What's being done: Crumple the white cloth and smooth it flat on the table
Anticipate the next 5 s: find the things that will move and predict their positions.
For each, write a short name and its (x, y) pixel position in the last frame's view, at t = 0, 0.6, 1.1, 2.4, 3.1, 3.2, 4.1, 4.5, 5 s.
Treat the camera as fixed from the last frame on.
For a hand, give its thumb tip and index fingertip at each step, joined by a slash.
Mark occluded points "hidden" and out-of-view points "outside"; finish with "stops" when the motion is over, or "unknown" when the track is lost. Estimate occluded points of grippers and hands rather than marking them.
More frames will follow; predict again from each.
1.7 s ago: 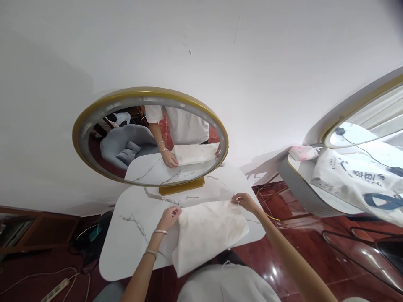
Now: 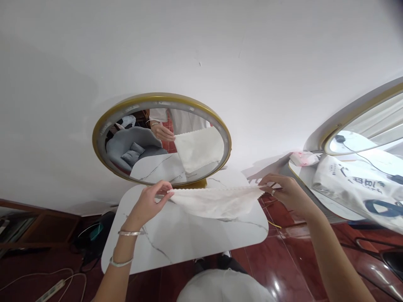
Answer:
white cloth: (217, 202) (226, 242) (218, 228) (233, 212) (230, 200) (231, 202) (232, 209) (231, 199) (237, 229)
left hand: (174, 192)/(172, 191) (171, 210)/(174, 213) (199, 211)/(202, 204) (226, 190)/(219, 181) (222, 178)/(221, 172) (222, 180)/(221, 174) (225, 187)/(227, 180) (223, 180)/(224, 173) (228, 210)/(231, 205)
right hand: (262, 186)/(260, 188) (281, 209)/(274, 208) (233, 204)/(232, 197) (232, 189)/(233, 179) (228, 178)/(225, 171) (228, 179)/(225, 173) (233, 186)/(229, 179) (230, 178)/(227, 173) (240, 208)/(236, 204)

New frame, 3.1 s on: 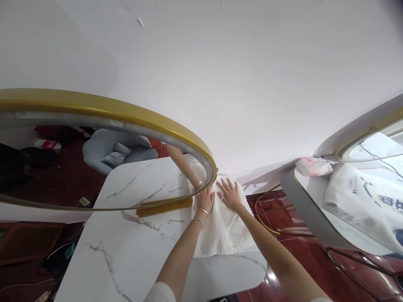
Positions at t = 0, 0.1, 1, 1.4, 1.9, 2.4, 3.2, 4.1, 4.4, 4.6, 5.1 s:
white cloth: (222, 221) (222, 224) (223, 234) (222, 220) (227, 264) (228, 259) (226, 245) (151, 272) (176, 265) (190, 262) (161, 271)
left hand: (213, 192)/(212, 184) (213, 194)/(212, 186) (216, 205)/(219, 195) (214, 195)/(215, 186) (218, 237)/(222, 230) (231, 282)/(227, 257) (222, 252)/(217, 232) (145, 279)/(141, 261) (170, 275)/(167, 255) (183, 274)/(181, 252) (153, 284)/(152, 263)
right hand: (219, 192)/(217, 183) (220, 194)/(217, 185) (225, 203)/(221, 193) (222, 192)/(219, 185) (232, 234)/(228, 227) (235, 264)/(235, 245) (224, 218)/(225, 206) (156, 244)/(156, 229) (183, 239)/(185, 225) (197, 238)/(201, 224) (170, 247)/(171, 232)

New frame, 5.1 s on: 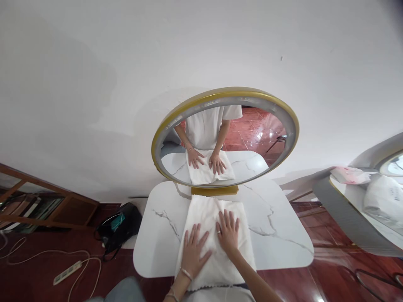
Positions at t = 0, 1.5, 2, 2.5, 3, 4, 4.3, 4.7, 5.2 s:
white cloth: (215, 241) (171, 213) (169, 243) (169, 249) (172, 229) (200, 247) (225, 242) (236, 242) (206, 241)
left hand: (209, 250)/(209, 232) (168, 191)/(168, 183) (163, 232)/(162, 218) (160, 246)/(160, 232) (166, 205)/(166, 195) (194, 229)/(194, 215) (223, 225)/(221, 210) (229, 238)/(230, 221) (198, 231)/(200, 218)
right hand: (219, 224)/(219, 212) (174, 191)/(175, 185) (172, 234)/(167, 221) (172, 251)/(166, 237) (175, 208)/(172, 198) (208, 237)/(202, 226) (232, 232)/(229, 221) (243, 228)/(240, 216) (215, 221)/(209, 211)

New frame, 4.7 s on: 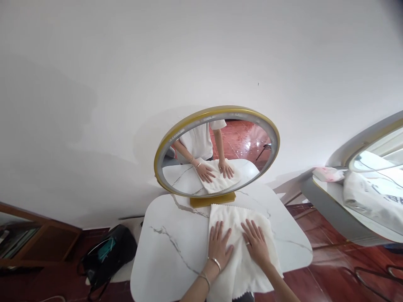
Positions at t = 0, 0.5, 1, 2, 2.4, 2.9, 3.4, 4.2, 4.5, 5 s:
white cloth: (240, 251) (210, 254) (234, 252) (263, 216) (262, 212) (262, 212) (269, 231) (270, 237) (270, 237) (237, 249)
left hand: (233, 247)/(232, 230) (200, 245)/(201, 230) (223, 245)/(223, 229) (256, 211)/(251, 198) (250, 194)/(243, 187) (250, 196)/(244, 187) (257, 221)/(254, 207) (260, 230)/(256, 216) (271, 253)/(263, 232) (231, 265)/(227, 243)
right hand: (245, 235)/(241, 223) (217, 232)/(210, 222) (239, 234)/(232, 224) (262, 197)/(255, 192) (259, 192)/(253, 187) (259, 191)/(253, 186) (270, 216)/(264, 206) (270, 219)/(263, 209) (267, 219)/(263, 207) (235, 230)/(230, 219)

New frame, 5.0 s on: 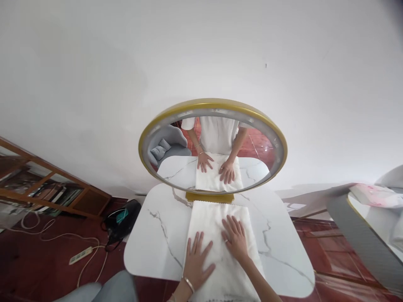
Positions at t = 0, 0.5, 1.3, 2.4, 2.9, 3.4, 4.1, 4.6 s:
white cloth: (221, 251) (176, 247) (165, 218) (170, 250) (170, 234) (182, 198) (185, 198) (181, 196)
left hand: (212, 264)/(212, 242) (164, 248)/(168, 233) (158, 189)/(160, 187) (149, 223)/(152, 219) (147, 206)/(147, 204) (166, 188)/(164, 188) (174, 191)/(177, 188) (165, 183)/(168, 184)
right hand: (225, 232)/(222, 220) (183, 228)/(180, 217) (174, 191)/(177, 189) (193, 221)/(197, 211) (200, 204)/(201, 205) (193, 193)/(195, 190) (198, 190)/(190, 189) (192, 188)/(187, 190)

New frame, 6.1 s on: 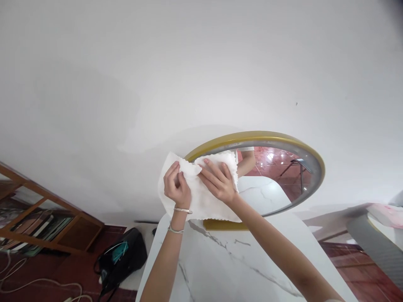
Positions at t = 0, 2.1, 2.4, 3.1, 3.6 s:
white cloth: (200, 188) (256, 221) (283, 202) (269, 214) (261, 219)
right hand: (204, 177)/(199, 176) (276, 217)/(273, 222) (297, 203)/(295, 206) (273, 212)/(272, 205) (267, 219)/(262, 206)

